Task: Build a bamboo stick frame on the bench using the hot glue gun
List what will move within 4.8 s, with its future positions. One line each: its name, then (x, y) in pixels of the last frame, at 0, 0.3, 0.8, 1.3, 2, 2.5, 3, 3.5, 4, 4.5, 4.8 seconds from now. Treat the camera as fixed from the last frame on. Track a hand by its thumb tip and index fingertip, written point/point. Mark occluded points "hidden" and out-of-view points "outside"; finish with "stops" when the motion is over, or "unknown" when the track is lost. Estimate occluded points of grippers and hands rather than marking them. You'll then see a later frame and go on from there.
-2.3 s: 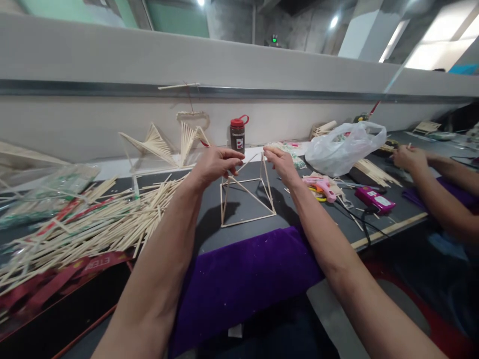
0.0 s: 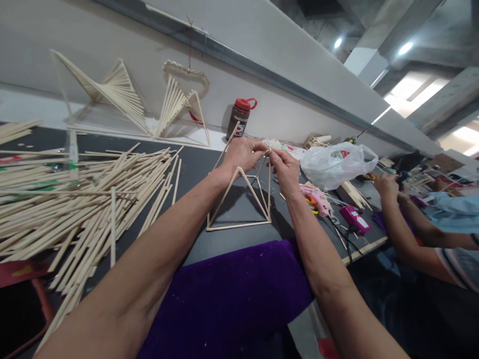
left hand: (263, 153)/(270, 153) (263, 153)/(269, 153) (262, 152)/(268, 154) (263, 152)/(268, 154) (264, 153)/(268, 151) (257, 145)/(267, 141) (237, 119)/(237, 118) (234, 143)/(240, 129) (238, 138)/(243, 133) (239, 141)/(246, 139) (237, 138)/(246, 134)
right hand: (270, 152)/(265, 151) (269, 152)/(264, 151) (269, 151)/(264, 152) (269, 151)/(264, 152) (275, 150)/(269, 147) (279, 152)/(277, 157) (285, 155)/(281, 163) (287, 160)/(284, 169) (265, 166)/(262, 170) (234, 182)/(233, 182) (237, 179)/(235, 180)

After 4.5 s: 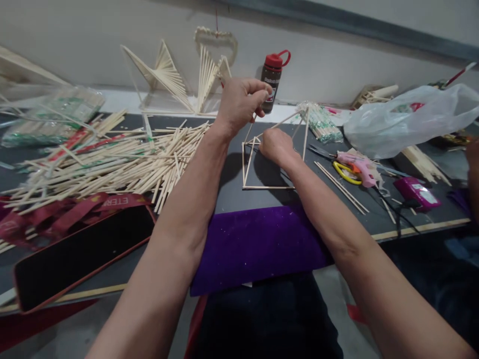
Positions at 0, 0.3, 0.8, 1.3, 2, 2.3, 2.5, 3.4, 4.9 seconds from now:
bamboo stick frame: (272, 157) (271, 158) (271, 159) (272, 162) (276, 161) (277, 162) (277, 162) (279, 163) (287, 157)
left hand: (266, 98)/(273, 95) (264, 95)/(274, 89) (261, 102)/(270, 92) (266, 114)/(274, 108) (267, 127)/(274, 122) (269, 131)/(276, 128) (269, 132)/(277, 129) (272, 139)/(274, 128) (271, 137)/(272, 124)
right hand: (263, 148)/(262, 147) (266, 144)/(264, 145) (273, 142)/(272, 141) (269, 128)/(266, 139) (270, 130)/(264, 138) (270, 131)/(265, 138) (270, 130)/(265, 138) (272, 128)/(268, 140) (332, 156)/(332, 138)

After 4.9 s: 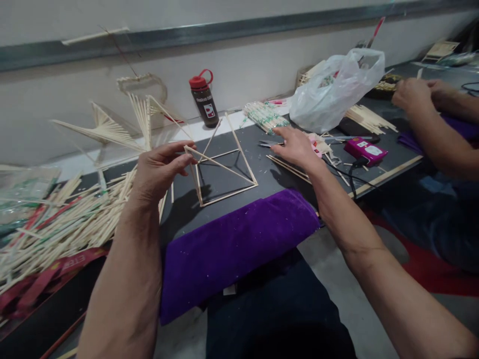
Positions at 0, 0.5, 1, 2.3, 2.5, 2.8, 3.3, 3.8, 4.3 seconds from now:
right hand: (274, 148)/(270, 132) (278, 165)/(274, 169) (388, 174)/(385, 182) unknown

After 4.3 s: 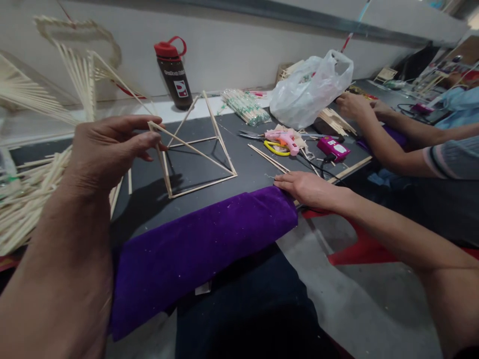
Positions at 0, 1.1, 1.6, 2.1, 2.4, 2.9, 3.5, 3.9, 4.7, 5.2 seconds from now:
right hand: (284, 192)/(272, 188) (314, 137)/(305, 138) (297, 172)/(285, 164) (296, 158)/(296, 161) (311, 116)/(314, 113) (280, 112)/(290, 128) (270, 137)/(272, 135) (268, 127)/(276, 135) (259, 159)/(254, 162) (253, 178)/(251, 177)

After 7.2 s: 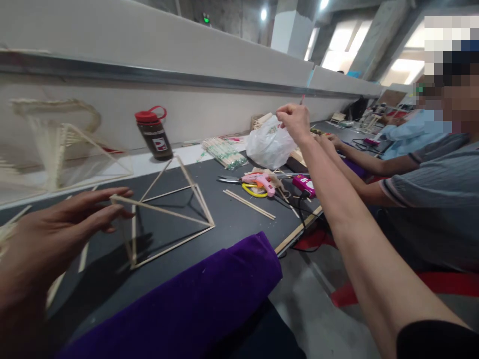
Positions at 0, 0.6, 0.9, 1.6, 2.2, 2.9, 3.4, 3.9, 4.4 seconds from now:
bamboo stick frame: hidden (168, 222) (171, 221) (171, 217) (167, 218) (168, 216) (165, 225) (159, 230) (157, 231)
pink hot glue gun: (261, 181) (261, 181) (261, 181) (263, 180) (270, 171) (258, 164) (234, 176) (187, 189) (181, 187)
right hand: (282, 113)/(278, 115) (193, 224)/(206, 232) (207, 216)/(218, 224) (272, 181)/(271, 179) (270, 178)/(274, 181) (269, 183)/(260, 174) (239, 184)/(239, 181) (191, 192)/(192, 194) (187, 192)/(189, 193)

